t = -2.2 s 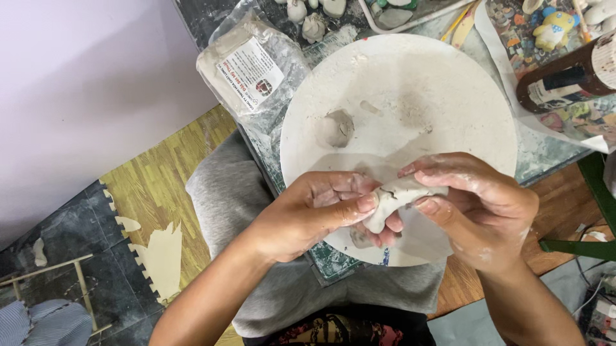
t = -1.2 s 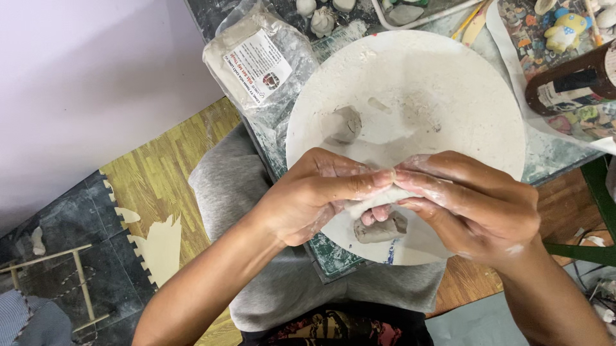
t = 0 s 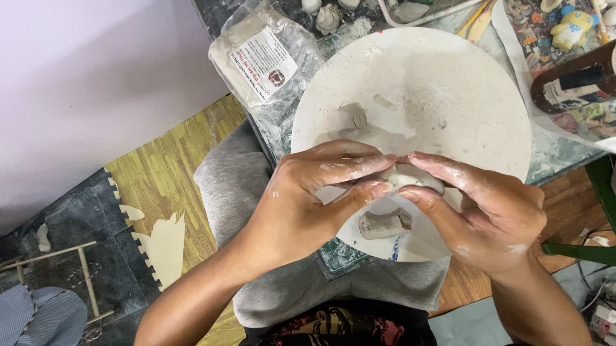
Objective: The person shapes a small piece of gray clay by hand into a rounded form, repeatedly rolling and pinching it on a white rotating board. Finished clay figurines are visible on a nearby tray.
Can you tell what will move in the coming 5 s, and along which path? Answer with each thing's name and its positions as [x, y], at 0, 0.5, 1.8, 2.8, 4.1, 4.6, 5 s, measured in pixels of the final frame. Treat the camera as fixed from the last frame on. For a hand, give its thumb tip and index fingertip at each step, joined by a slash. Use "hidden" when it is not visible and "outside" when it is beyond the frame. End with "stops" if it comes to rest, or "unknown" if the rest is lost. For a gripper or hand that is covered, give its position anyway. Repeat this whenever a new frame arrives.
long curved gray clay piece: [402, 178] [397, 180] [391, 170] [377, 162] [373, 194] [370, 192] [374, 199]
short gray clay roll: [385, 224] [385, 224] [385, 224] [385, 224] [417, 206] [429, 202] [422, 204]
left hand: [379, 192]/[389, 165] [381, 181]/[390, 163] [387, 178]/[386, 151] [370, 178]/[377, 116] [387, 209]/[394, 175] [384, 206]/[393, 176] [386, 213]/[392, 182]
right hand: [412, 190]/[430, 153] [390, 198]/[402, 155] [415, 196]/[424, 154] [417, 173]/[417, 132] [430, 214]/[426, 178] [425, 220]/[438, 191] [414, 225]/[430, 194]

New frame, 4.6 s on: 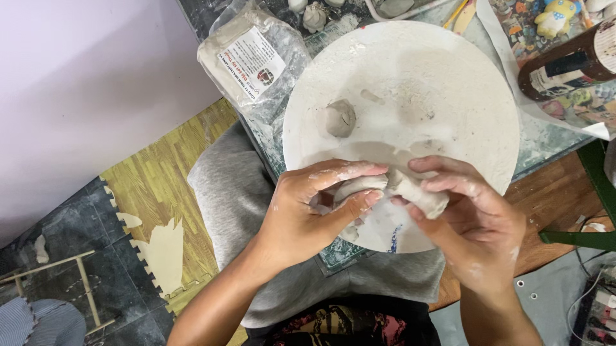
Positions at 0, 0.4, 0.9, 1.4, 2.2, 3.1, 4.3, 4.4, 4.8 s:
long curved gray clay piece: [360, 186] [363, 193] [368, 191] [352, 198] [352, 222] [379, 224] [372, 209] [374, 212] [368, 207]
short gray clay roll: [418, 193] [411, 195] [403, 194] [388, 184] [410, 199] [408, 224] [404, 210] [405, 214] hidden
left hand: [374, 199]/[382, 169] [376, 206]/[381, 175] [368, 202]/[381, 176] [374, 197]/[381, 171] [376, 205]/[383, 173] [376, 243]/[384, 209] [380, 223]/[387, 192] [385, 223]/[386, 196] [386, 218]/[391, 188]
right hand: [416, 211]/[427, 182] [405, 217]/[419, 185] [397, 209]/[411, 184] [389, 198]/[403, 176] [381, 203]/[390, 185] [403, 240]/[414, 206] [407, 222]/[408, 195] [408, 217]/[405, 193] [406, 212]/[404, 192]

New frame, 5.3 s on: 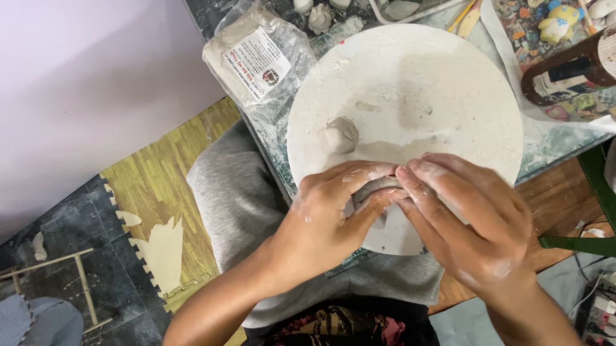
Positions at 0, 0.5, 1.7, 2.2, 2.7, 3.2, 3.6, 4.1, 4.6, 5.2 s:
long curved gray clay piece: [371, 189] [373, 196] [413, 197] [441, 181] [453, 212] [421, 208] [419, 200] [419, 193] [416, 191] [432, 210]
short gray clay roll: hidden hidden [396, 156] [368, 188] [375, 215] [363, 210] [366, 212] [391, 229] [387, 236] [381, 245]
left hand: [395, 200]/[400, 167] [396, 204]/[397, 180] [369, 195]/[379, 152] [382, 216]/[376, 151] [389, 246]/[394, 191] [384, 236]/[385, 206] [402, 236]/[391, 206] [367, 230]/[367, 218] [391, 251]/[379, 237] [388, 274]/[402, 239]
right hand: [400, 197]/[404, 174] [410, 197]/[418, 186] [411, 211]/[451, 167] [424, 220]/[464, 149] [419, 235]/[437, 199] [424, 240]/[424, 201] [421, 228]/[418, 203] [430, 222]/[432, 202] [431, 212]/[426, 200] [437, 272]/[428, 209]

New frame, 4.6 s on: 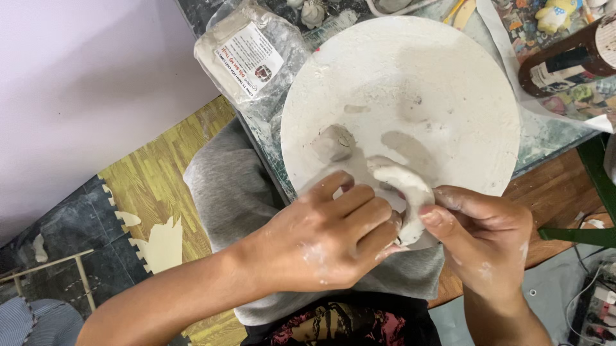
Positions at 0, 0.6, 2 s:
long curved gray clay piece: [412, 187] [427, 205] [448, 208]
left hand: [387, 247]/[374, 233] [383, 270]/[397, 235] [377, 267]/[391, 228]
right hand: [428, 208]/[423, 196] [433, 268]/[424, 205] [425, 265]/[454, 184]

